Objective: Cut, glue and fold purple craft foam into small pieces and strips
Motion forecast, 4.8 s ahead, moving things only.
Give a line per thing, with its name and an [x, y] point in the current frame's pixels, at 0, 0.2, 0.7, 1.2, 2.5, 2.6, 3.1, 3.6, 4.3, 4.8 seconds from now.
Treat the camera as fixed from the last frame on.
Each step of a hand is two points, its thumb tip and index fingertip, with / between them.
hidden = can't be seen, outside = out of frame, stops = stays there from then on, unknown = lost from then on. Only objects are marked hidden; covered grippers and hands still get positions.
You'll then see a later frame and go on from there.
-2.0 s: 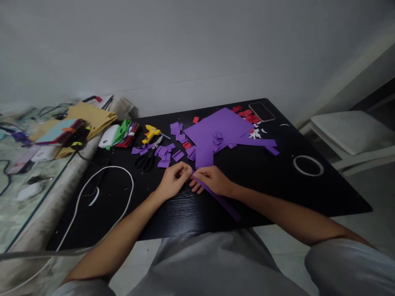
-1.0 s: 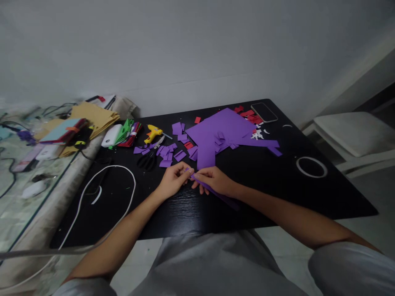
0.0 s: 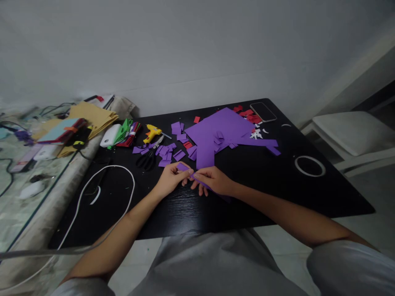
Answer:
long purple foam strip: [201, 182] [201, 182] [202, 183] [201, 183] [192, 175] stops

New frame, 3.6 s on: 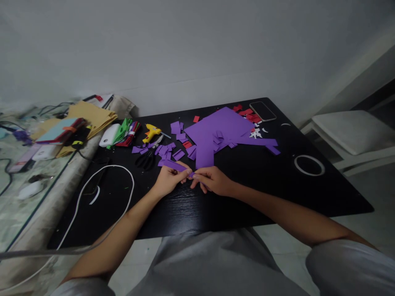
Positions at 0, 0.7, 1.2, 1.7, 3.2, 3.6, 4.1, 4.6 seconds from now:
long purple foam strip: [189, 174] [189, 174] [189, 173] [189, 173] [188, 174] [189, 174] [185, 170] [183, 168]

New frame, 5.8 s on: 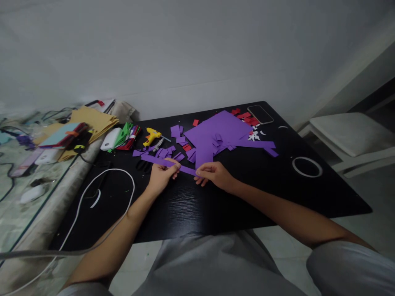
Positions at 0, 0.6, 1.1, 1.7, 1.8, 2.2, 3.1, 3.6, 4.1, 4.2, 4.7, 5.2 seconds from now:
long purple foam strip: [172, 165] [182, 171] [184, 173] [168, 162] [168, 161] [183, 171] [192, 176] [197, 178] [196, 176] [196, 174] [195, 176] [194, 179]
left hand: [181, 164]/[179, 167] [191, 171]/[188, 173] [192, 173]/[189, 175] [174, 161]/[173, 164] [173, 160]/[173, 163] [191, 172]/[188, 174] [180, 162]/[177, 166] [171, 156]/[172, 159] [189, 170]/[191, 166] [189, 169]/[191, 166] [189, 168]/[183, 176] [194, 173]/[190, 176]
right hand: [195, 174]/[196, 175] [194, 176]/[196, 177] [193, 177]/[195, 177] [197, 173]/[199, 173] [199, 171]/[201, 172] [194, 177]/[195, 179] [194, 178]/[195, 180] [194, 177]/[196, 180] [194, 174]/[193, 177] [193, 177]/[192, 175] [192, 182]/[195, 177] [192, 185]/[197, 180]

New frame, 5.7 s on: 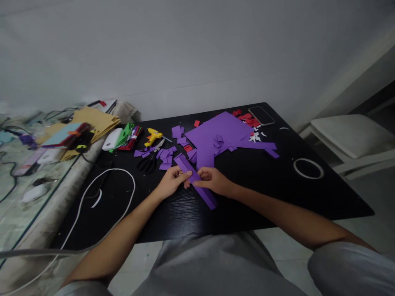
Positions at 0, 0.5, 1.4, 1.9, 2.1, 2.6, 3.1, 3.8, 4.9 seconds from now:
long purple foam strip: [194, 179] [195, 179] [192, 180] [192, 183] [192, 181] [194, 174] [193, 167] [192, 167] [191, 173]
left hand: [194, 173]/[190, 179] [194, 173]/[190, 180] [192, 171]/[188, 177] [191, 170]/[188, 167] [188, 167]/[183, 154] [186, 164]/[193, 167] [194, 173]/[192, 170] [186, 164]/[184, 164] [184, 164]/[182, 170]
right hand: [192, 185]/[196, 180] [192, 184]/[196, 180] [198, 181]/[193, 177] [195, 187]/[187, 184] [193, 193]/[187, 180] [195, 183]/[191, 166] [198, 171]/[200, 163] [197, 176]/[200, 168] [193, 186]/[203, 185]

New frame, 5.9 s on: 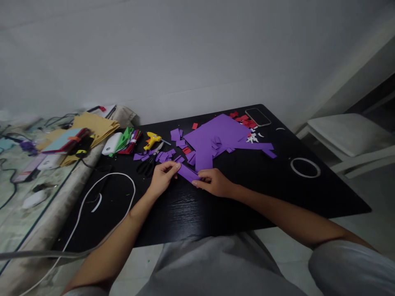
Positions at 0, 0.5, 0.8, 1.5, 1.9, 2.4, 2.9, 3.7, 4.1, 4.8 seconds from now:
long purple foam strip: [188, 173] [189, 172] [190, 172] [197, 182] [198, 187] [201, 185] [201, 184] [187, 171] stops
left hand: [182, 165]/[181, 170] [184, 168]/[179, 162] [183, 167]/[180, 164] [192, 174]/[188, 169] [193, 176]/[193, 171] [193, 176]/[193, 171] [193, 175]/[192, 175] [178, 163]/[176, 165] stops
right hand: [193, 183]/[200, 187] [195, 179]/[195, 170] [194, 176]/[195, 174] [195, 177]/[195, 175] [195, 176]/[195, 173] [196, 174]/[194, 172] [196, 175]/[193, 173] [196, 174]/[199, 169] [197, 171]/[200, 165] [194, 175]/[199, 180]

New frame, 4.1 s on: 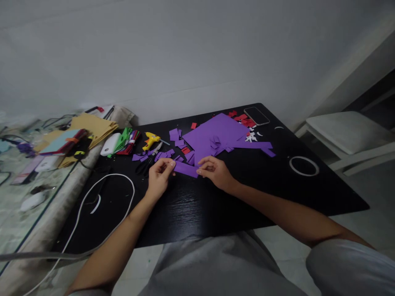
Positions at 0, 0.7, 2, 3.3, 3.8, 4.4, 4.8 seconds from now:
long purple foam strip: [186, 169] [187, 170] [191, 172] [192, 175] [188, 171] stops
left hand: [176, 162]/[175, 164] [177, 163]/[175, 165] [185, 166]/[185, 172] [191, 173]/[189, 175] [182, 169]/[181, 170] [180, 167]/[179, 169] [180, 165]/[179, 169]
right hand: [196, 171]/[199, 165] [193, 175]/[198, 179] [198, 174]/[193, 174] [196, 176]/[192, 170] [198, 172]/[199, 170] stops

